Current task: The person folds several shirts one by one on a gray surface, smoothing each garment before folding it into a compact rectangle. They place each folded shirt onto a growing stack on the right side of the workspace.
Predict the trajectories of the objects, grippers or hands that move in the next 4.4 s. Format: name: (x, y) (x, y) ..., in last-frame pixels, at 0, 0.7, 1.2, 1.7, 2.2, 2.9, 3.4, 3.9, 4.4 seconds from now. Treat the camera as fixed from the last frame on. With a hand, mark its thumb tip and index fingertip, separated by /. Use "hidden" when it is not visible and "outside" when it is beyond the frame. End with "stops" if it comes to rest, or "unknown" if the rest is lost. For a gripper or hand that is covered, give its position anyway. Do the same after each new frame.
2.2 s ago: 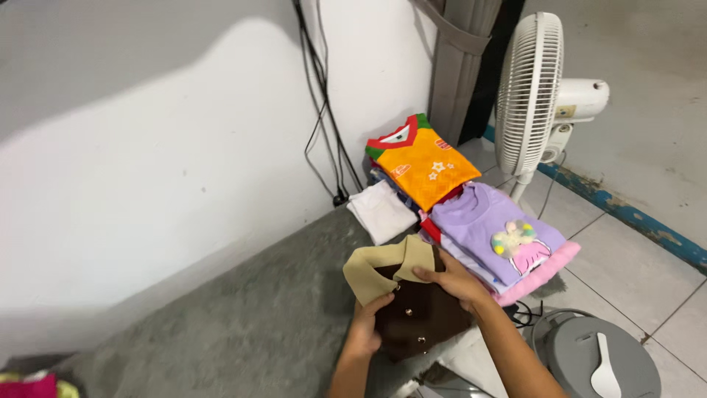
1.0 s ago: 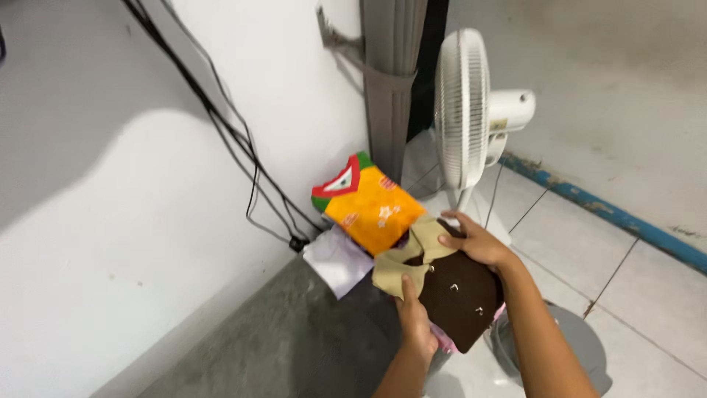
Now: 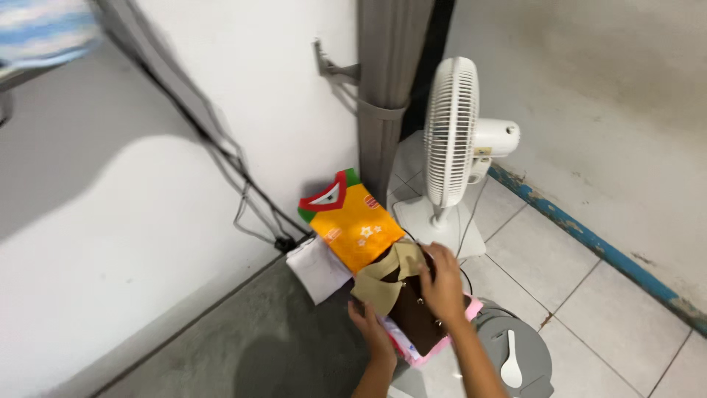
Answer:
bright pink long-sleeved shirt: hidden outside outside outside outside (235, 385) (257, 385) (266, 396) (231, 381)
left hand: (365, 301)/(351, 300) outside outside outside outside/(87, 395) (169, 378)/(162, 364) outside outside outside/(168, 397)
right hand: (419, 267)/(425, 247) outside outside outside (203, 312)/(205, 307) outside (348, 359)/(368, 349) (374, 359)/(377, 356) (309, 295)/(304, 297)

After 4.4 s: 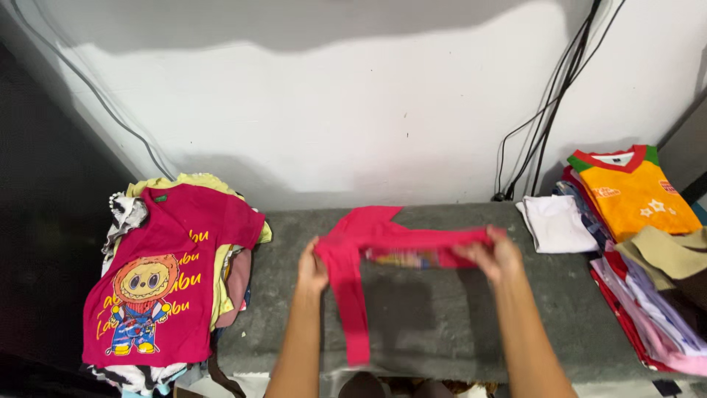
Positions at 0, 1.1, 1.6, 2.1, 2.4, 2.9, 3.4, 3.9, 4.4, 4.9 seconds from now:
bright pink long-sleeved shirt: (407, 241) (403, 264) (407, 265) (404, 274) (413, 269) (415, 277) (406, 281) (406, 275) (412, 283) (406, 282)
left hand: (318, 236)/(334, 233) (344, 319)/(342, 327) (324, 300)/(313, 310) (344, 330)/(328, 335) (342, 344)/(328, 329) (330, 302)/(320, 304) (355, 299)/(358, 286) (367, 300)/(347, 274) (362, 292)/(353, 269) (345, 237)/(341, 230)
right hand: (491, 226)/(479, 228) (484, 307)/(482, 296) (501, 309)/(507, 294) (376, 351)/(384, 348) (369, 353)/(379, 343) (405, 331)/(401, 315) (390, 321)/(381, 300) (475, 299)/(490, 276) (432, 291)/(441, 267) (446, 237)/(442, 224)

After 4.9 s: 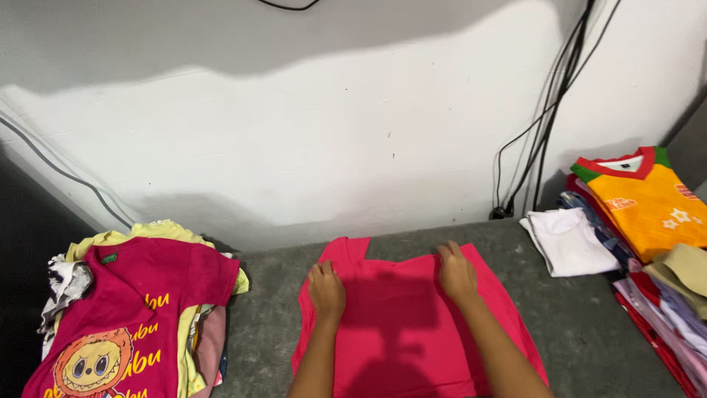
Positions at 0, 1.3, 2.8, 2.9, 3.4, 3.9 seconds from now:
left hand: (334, 271)/(329, 263) (396, 268)/(393, 265) (399, 260)/(401, 257) (398, 259)/(399, 257) (346, 289)/(329, 266) (371, 342)/(355, 313)
right hand: (446, 262)/(441, 247) (467, 254)/(481, 261) (474, 255)/(477, 250) (479, 253)/(482, 248) (456, 281)/(472, 256) (438, 334)/(450, 304)

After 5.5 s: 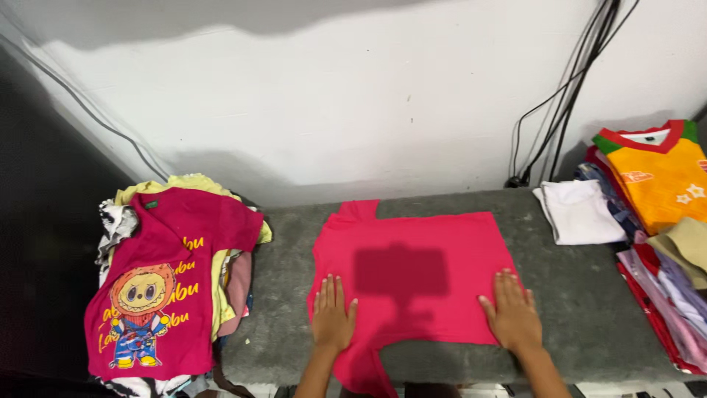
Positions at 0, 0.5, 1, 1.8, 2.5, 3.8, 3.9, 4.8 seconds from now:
bright pink long-sleeved shirt: (413, 281) (415, 293) (421, 295) (413, 278) (414, 275) (417, 276) (415, 275) (414, 270)
left hand: (355, 300)/(336, 275) (368, 282)/(354, 260) (385, 260)/(377, 239) (348, 269)/(335, 247) (359, 307)/(348, 278) (338, 365)/(340, 360) (339, 367)/(340, 363) (332, 331)/(352, 322)
right hand: (478, 297)/(498, 269) (433, 290)/(445, 264) (403, 266)/(412, 242) (474, 265)/(493, 243) (477, 297)/(498, 270) (529, 339)/(525, 320) (530, 334)/(525, 317) (519, 321)/(516, 310)

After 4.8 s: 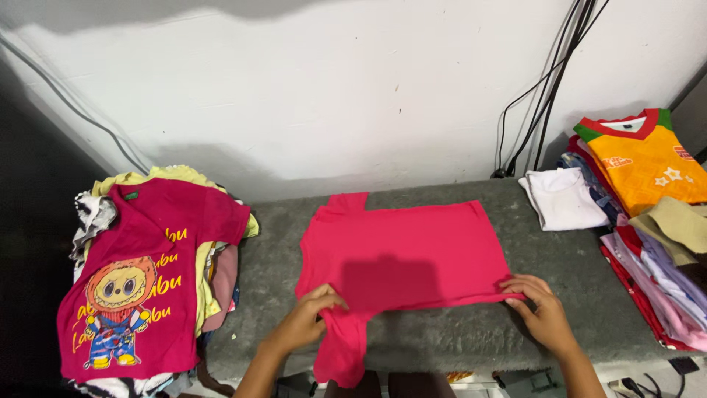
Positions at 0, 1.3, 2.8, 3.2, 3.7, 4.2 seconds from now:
left hand: (323, 320)/(343, 310) (334, 284)/(329, 268) (336, 263)/(328, 263) (335, 251)/(330, 249) (337, 251)/(332, 254) (334, 265)/(332, 258)
right hand: (508, 302)/(505, 292) (403, 229)/(410, 213) (405, 191)/(413, 199) (399, 167)/(408, 167) (401, 193)/(396, 180) (444, 230)/(442, 222)

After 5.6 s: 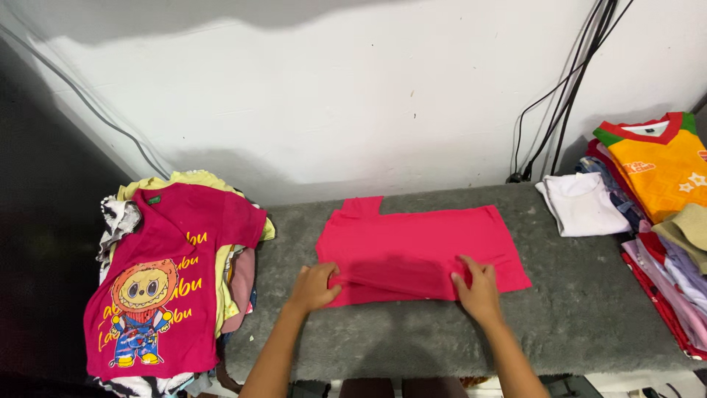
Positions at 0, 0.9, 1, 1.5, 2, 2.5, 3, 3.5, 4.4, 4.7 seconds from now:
bright pink long-sleeved shirt: (418, 254) (421, 255) (417, 253) (412, 258) (416, 255) (405, 262) (404, 260) (409, 263) (420, 264) (415, 268)
left hand: (339, 287)/(333, 277) (338, 284)/(331, 274) (335, 288)/(325, 280) (370, 288)/(369, 263) (370, 290)/(369, 267) (435, 277)/(439, 263) (461, 281)/(463, 254) (416, 277)/(405, 253) (350, 259)/(339, 248) (342, 224)/(330, 219)
right hand: (454, 277)/(463, 256) (501, 271)/(513, 249) (504, 270)/(520, 250) (369, 287)/(372, 258) (436, 273)/(446, 249) (499, 263)/(514, 260) (497, 281)/(508, 280) (452, 289)/(468, 262) (468, 251)/(480, 233) (475, 224)/(468, 210)

